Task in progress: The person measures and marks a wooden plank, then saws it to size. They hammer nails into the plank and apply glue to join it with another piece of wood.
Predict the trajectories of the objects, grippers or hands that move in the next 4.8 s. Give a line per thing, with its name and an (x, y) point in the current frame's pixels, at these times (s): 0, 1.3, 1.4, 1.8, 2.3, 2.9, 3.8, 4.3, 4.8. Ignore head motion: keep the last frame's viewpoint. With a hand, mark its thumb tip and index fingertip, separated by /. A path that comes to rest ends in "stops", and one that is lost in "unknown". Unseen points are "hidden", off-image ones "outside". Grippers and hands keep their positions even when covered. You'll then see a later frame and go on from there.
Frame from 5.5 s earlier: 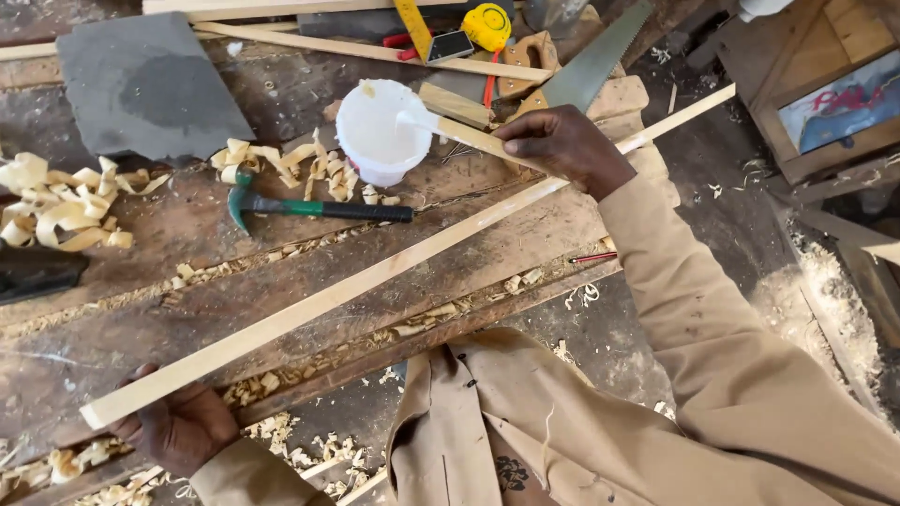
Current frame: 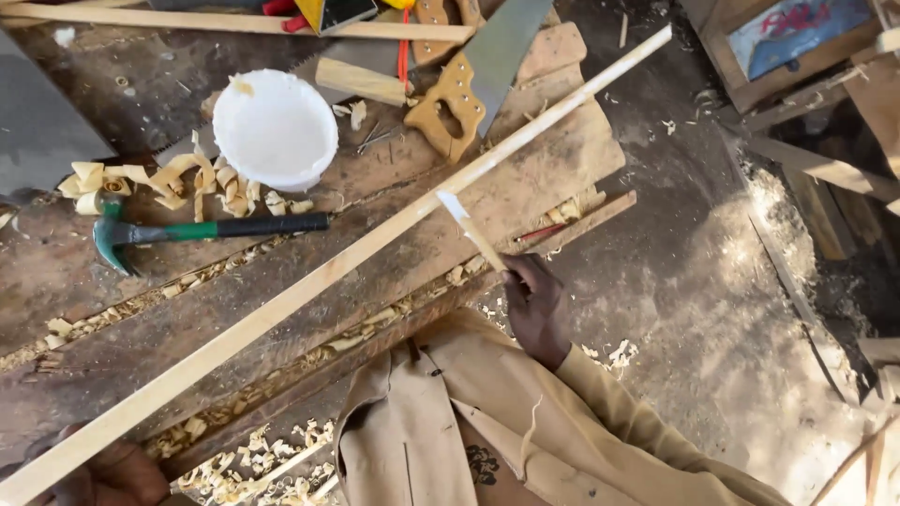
long thin wooden strip: (352, 257) (291, 321) (289, 323) (283, 335) (283, 346) (316, 308) (319, 314) (299, 349) (283, 371)
short wooden glue spreader stick: (485, 249) (424, 351) (434, 333) (393, 307) (372, 120) (333, 213) (272, 418) outside outside
left hand: (57, 451)/(50, 467) (54, 493)/(14, 487) (56, 494)/(17, 487) (53, 493)/(14, 493) outside (57, 488)/(25, 478) outside/(8, 495) outside/(15, 493) outside/(6, 505)
right hand: (514, 271)/(505, 257) (429, 364)/(426, 347) (433, 354)/(432, 338) (415, 322)/(399, 299) (311, 148)/(306, 158) (347, 225)/(335, 200) (298, 425)/(279, 399) outside outside

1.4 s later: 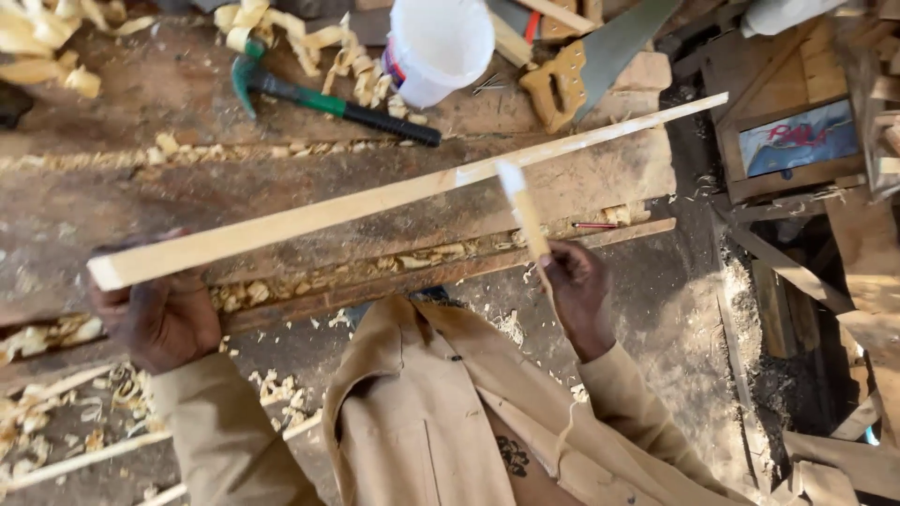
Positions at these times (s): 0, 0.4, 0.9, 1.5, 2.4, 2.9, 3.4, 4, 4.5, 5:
long thin wooden strip: (411, 188) (408, 194) (421, 197) (446, 179) (468, 174) (448, 197) (441, 205) (454, 181) (479, 167) (469, 168)
short wooden glue spreader stick: (536, 242) (544, 185) (571, 15) (521, 81) (414, 248) (300, 292) (303, 297) (410, 262) (486, 252) (500, 246)
left hand: (154, 270)/(115, 249) (156, 265)/(121, 249) (140, 282)/(109, 264) (149, 268)/(121, 246) (130, 270)/(112, 250) (125, 275)/(115, 253) (118, 280)/(113, 257) (133, 269)/(124, 250) (138, 260)/(118, 236) (135, 258)/(110, 235)
right hand: (530, 260)/(530, 247) (564, 202)/(550, 180) (497, 27)/(488, 35) (533, 94)/(524, 71) (443, 259)/(425, 233) (317, 301)/(293, 272) (308, 295)/(282, 274) (425, 266)/(392, 263) (485, 252)/(464, 247) (508, 256)/(493, 247)

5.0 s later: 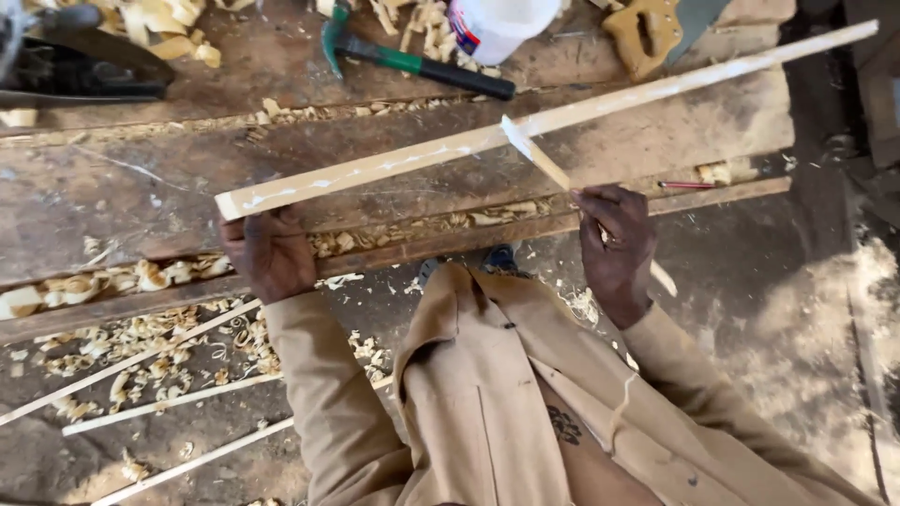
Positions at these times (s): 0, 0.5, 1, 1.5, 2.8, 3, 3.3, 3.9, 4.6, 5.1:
long thin wooden strip: (548, 121) (545, 122) (541, 129) (508, 145) (517, 130) (501, 136) (525, 132) (531, 125) (531, 125) (506, 131)
short wooden glue spreader stick: (579, 197) (568, 216) (509, 248) (431, 265) (343, 271) (354, 275) (380, 265) (425, 250) (454, 248) (536, 211)
left hand: (259, 210)/(242, 191) (263, 212)/(245, 195) (263, 217)/(246, 199) (264, 230)/(256, 206) (276, 210)/(257, 201) (274, 217)/(253, 208) (274, 217)/(252, 204) (276, 214)/(252, 198) (271, 218)/(248, 194) (266, 212)/(242, 191)
right hand: (587, 208)/(572, 198) (571, 238)/(566, 220) (518, 257)/(511, 245) (450, 282)/(435, 274) (371, 294)/(348, 282) (384, 291)/(362, 279) (411, 284)/(392, 274) (455, 271)/(442, 260) (485, 263)/(475, 254) (546, 236)/(541, 225)

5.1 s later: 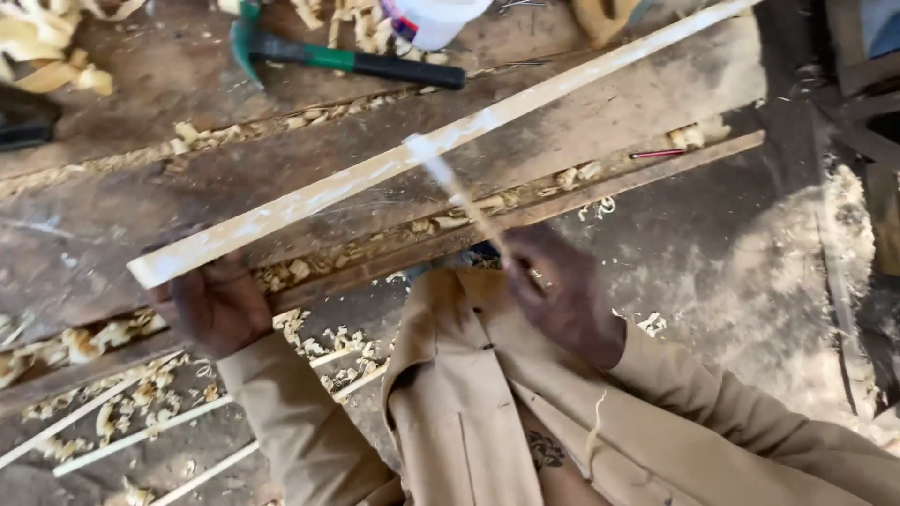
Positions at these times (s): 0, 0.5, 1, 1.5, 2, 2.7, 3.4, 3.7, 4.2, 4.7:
long thin wooden strip: (453, 135) (455, 145) (469, 137) (480, 129) (459, 137) (466, 164) (469, 144) (478, 133) (471, 133) (469, 136)
short wooden glue spreader stick: (492, 233) (567, 222) (598, 184) (587, 197) (637, 169) outside (600, 7) (644, 74) (665, 170) (638, 175)
left hand: (188, 267)/(154, 249) (194, 275)/(162, 259) (193, 280)/(162, 262) (195, 274)/(169, 258) (191, 271)/(159, 261) (195, 300)/(174, 298) (188, 282)/(173, 284) (188, 275)/(160, 271) (196, 269)/(166, 252) (192, 277)/(162, 260)
right hand: (507, 260)/(499, 250) (556, 238)/(555, 221) (601, 210)/(599, 192) (613, 211)/(606, 201) (637, 194)/(639, 169) outside (613, 13)/outside (654, 84)/(635, 55) (661, 185)/(663, 153) (652, 189)/(647, 159)

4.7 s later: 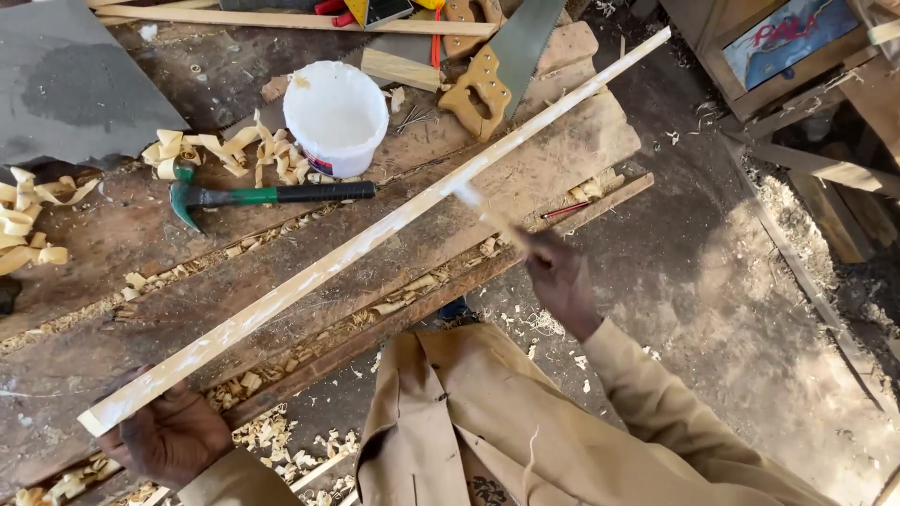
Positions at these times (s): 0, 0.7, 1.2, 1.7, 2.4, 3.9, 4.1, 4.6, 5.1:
short wooden glue spreader stick: (517, 236) (545, 213) (483, 278) (397, 332) (383, 329) (523, 219) (546, 204) (480, 259) (469, 276)
left hand: (132, 410)/(105, 400) (133, 412)/(107, 405) (126, 431)/(99, 411) (134, 415)/(99, 407) (155, 413)/(122, 427) (132, 409)/(104, 406) (132, 415)/(103, 409) (134, 400)/(101, 398) (127, 415)/(95, 401)
right hand: (532, 244)/(520, 222) (549, 236)/(542, 203) (480, 313)/(467, 285) (404, 360)/(376, 343) (406, 361)/(385, 338) (547, 226)/(531, 197) (550, 219)/(541, 190) (504, 268)/(479, 246) (480, 298)/(453, 271)

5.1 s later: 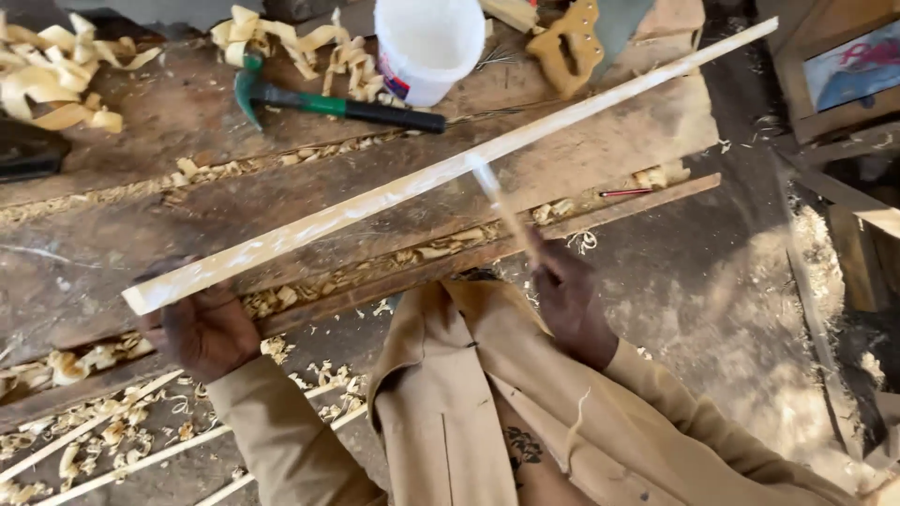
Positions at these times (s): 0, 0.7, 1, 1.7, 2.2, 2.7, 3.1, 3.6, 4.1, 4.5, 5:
long thin wooden strip: (453, 167) (412, 193) (423, 193) (394, 225) (425, 195) (398, 241) (348, 293) (407, 249) (407, 240) (484, 214) (487, 266)
short wooden glue spreader stick: (523, 239) (463, 251) (410, 272) (389, 275) (318, 270) (525, 39) (544, 69) stops
green and black claw hammer: (333, 107) (333, 107) (333, 107) (333, 107) (333, 107) (333, 107) (311, 99) (383, 244) (559, 165) (642, 211) (619, 217)
left hand: (172, 299)/(142, 279) (158, 306)/(149, 290) (163, 307)/(151, 291) (163, 318)/(159, 301) (187, 291)/(179, 290) (157, 355)/(154, 340) (181, 368)/(180, 358) (156, 370)/(162, 347) (160, 371)/(173, 353) (197, 367)/(170, 332) (253, 474)/(268, 441)
right hand: (547, 262)/(526, 228) (438, 293)/(401, 287) (414, 322)/(375, 303) (371, 340)/(328, 332) (327, 324)/(313, 329) (294, 141)/(282, 113) (310, 144)/(275, 118) (327, 301)/(357, 249) (449, 222)/(498, 208) (635, 167)/(636, 193) (652, 172)/(647, 196)

